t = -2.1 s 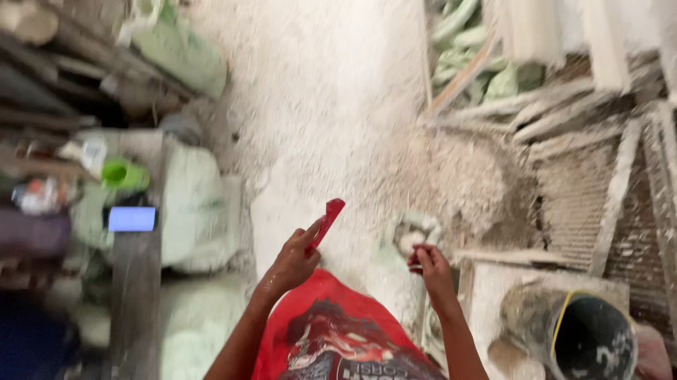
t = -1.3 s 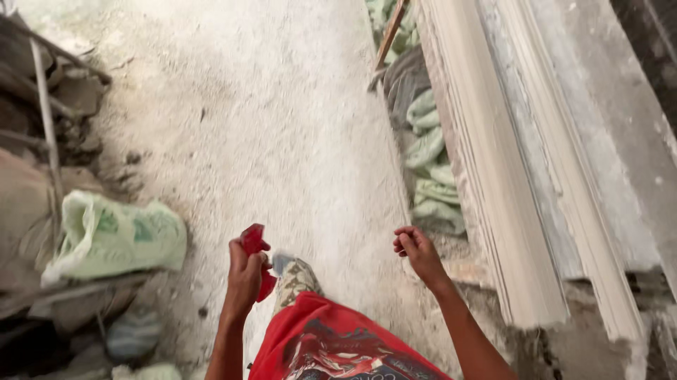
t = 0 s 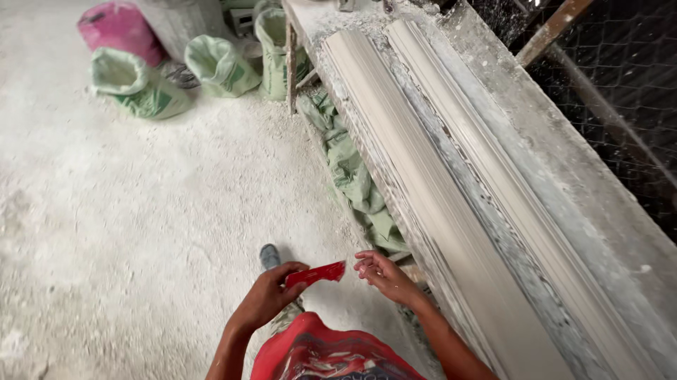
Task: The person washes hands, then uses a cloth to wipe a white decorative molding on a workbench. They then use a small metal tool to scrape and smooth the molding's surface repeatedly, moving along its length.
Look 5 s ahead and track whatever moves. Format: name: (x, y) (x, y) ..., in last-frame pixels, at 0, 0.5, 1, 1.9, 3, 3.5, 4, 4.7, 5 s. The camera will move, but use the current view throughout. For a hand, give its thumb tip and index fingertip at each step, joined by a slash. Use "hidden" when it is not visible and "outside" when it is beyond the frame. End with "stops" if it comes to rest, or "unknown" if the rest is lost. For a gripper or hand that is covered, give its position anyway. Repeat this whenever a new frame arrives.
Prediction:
red plastic scraper: (315, 274) (344, 119) (375, 56) outside stops
light grey cloth: hidden hidden outside outside (354, 11) (253, 44) (293, 37) (288, 65) (304, 52)
left hand: (304, 286)/(304, 271) (323, 68)/(324, 74) (360, 19)/(361, 30) outside outside outside outside outside outside
right hand: (364, 270)/(358, 260) (371, 111)/(370, 112) (412, 19)/(413, 22) outside outside (320, 96)/(337, 106) (278, 23)/(284, 26) (277, 21)/(299, 37) outside

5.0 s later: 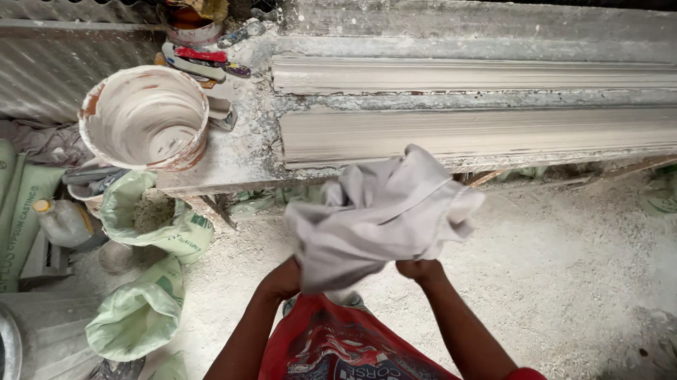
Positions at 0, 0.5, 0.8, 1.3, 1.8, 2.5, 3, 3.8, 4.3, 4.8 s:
light grey cloth: (376, 220) (357, 223) (338, 236) (355, 253) (358, 266) (351, 207) (405, 136) outside hidden hidden
left hand: (345, 270)/(318, 214) (404, 256)/(364, 181) (381, 237)/(349, 178) (412, 286)/(382, 199) (378, 258)/(355, 179) (324, 218)/(320, 167) (428, 159)/(405, 106) outside unknown
right hand: (383, 248)/(388, 218) (351, 235)/(343, 216) (333, 254)/(325, 243) (337, 264)/(332, 253) (326, 266)/(323, 255) (391, 196)/(401, 156) (438, 149)/(424, 93) (416, 46)/(415, 18) (407, 93)/(404, 86) (405, 113)/(402, 107)

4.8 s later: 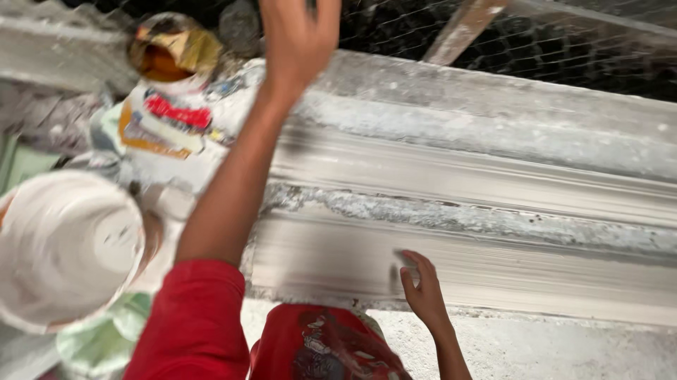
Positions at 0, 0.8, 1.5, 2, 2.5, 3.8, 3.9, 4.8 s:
small purple-handled metal knife: (212, 133) (201, 123) (192, 114) (234, 227) (217, 285) (254, 282) (255, 284) (263, 289)
left hand: (325, 4)/outside (192, 80)/(176, 67) (207, 100)/(176, 116) (236, 267)/(235, 253) (214, 317)/(205, 302) (240, 313)/(234, 293) (243, 311)/(237, 292) (251, 311)/(248, 294)
right hand: (403, 269)/(404, 252) (371, 237)/(372, 224) (372, 239)/(372, 227) (370, 242)/(371, 229) (349, 256)/(345, 242) (251, 281)/(254, 243) (251, 281)/(253, 243) (263, 277)/(266, 241)

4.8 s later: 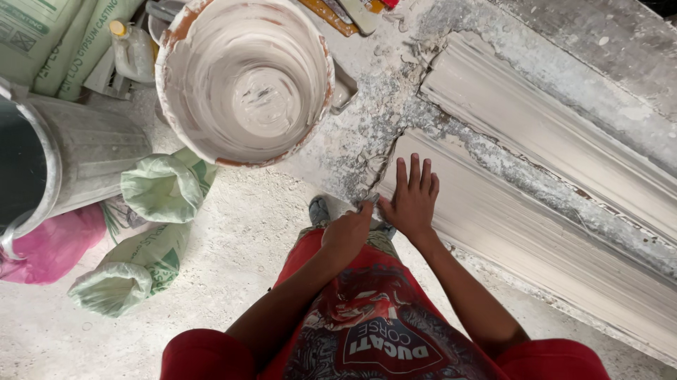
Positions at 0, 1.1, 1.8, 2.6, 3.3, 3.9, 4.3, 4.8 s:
small purple-handled metal knife: (365, 206) (368, 200) (369, 201) (374, 200) (375, 202) (377, 201) (379, 201) (371, 194)
left hand: (363, 222)/(362, 206) (360, 215)/(362, 202) (365, 212)/(367, 200) (372, 215)/(374, 201) (373, 217)/(376, 199) (376, 216)/(377, 201) (377, 215)/(377, 200) (367, 207)/(369, 186)

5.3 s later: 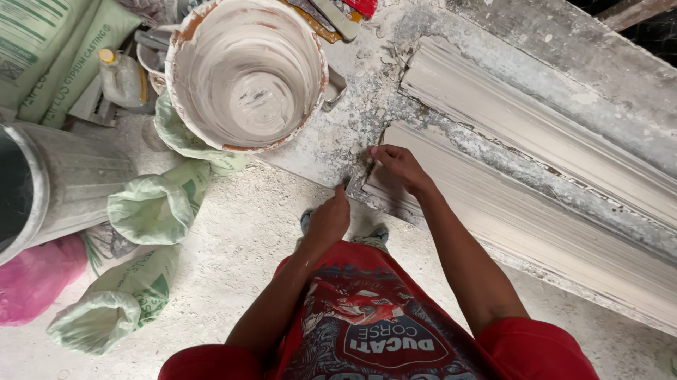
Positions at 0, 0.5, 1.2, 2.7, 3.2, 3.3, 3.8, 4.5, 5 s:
small purple-handled metal knife: (345, 184) (355, 174) (361, 169) (384, 160) (377, 174) (377, 173) (383, 170) (386, 175) (384, 178)
left hand: (347, 202)/(340, 189) (354, 186)/(355, 176) (360, 179)/(360, 174) (381, 176)/(380, 170) (375, 185)/(375, 176) (375, 186)/(374, 177) (381, 182)/(382, 175) (384, 190)/(383, 181) (381, 190)/(381, 180)
right hand: (367, 147)/(364, 152) (382, 151)/(381, 160) (390, 152)/(394, 145) (400, 153)/(400, 149) (404, 155)/(410, 142) (403, 154)/(407, 147) (407, 157)/(413, 143) (407, 160)/(410, 158) (409, 161)/(414, 159)

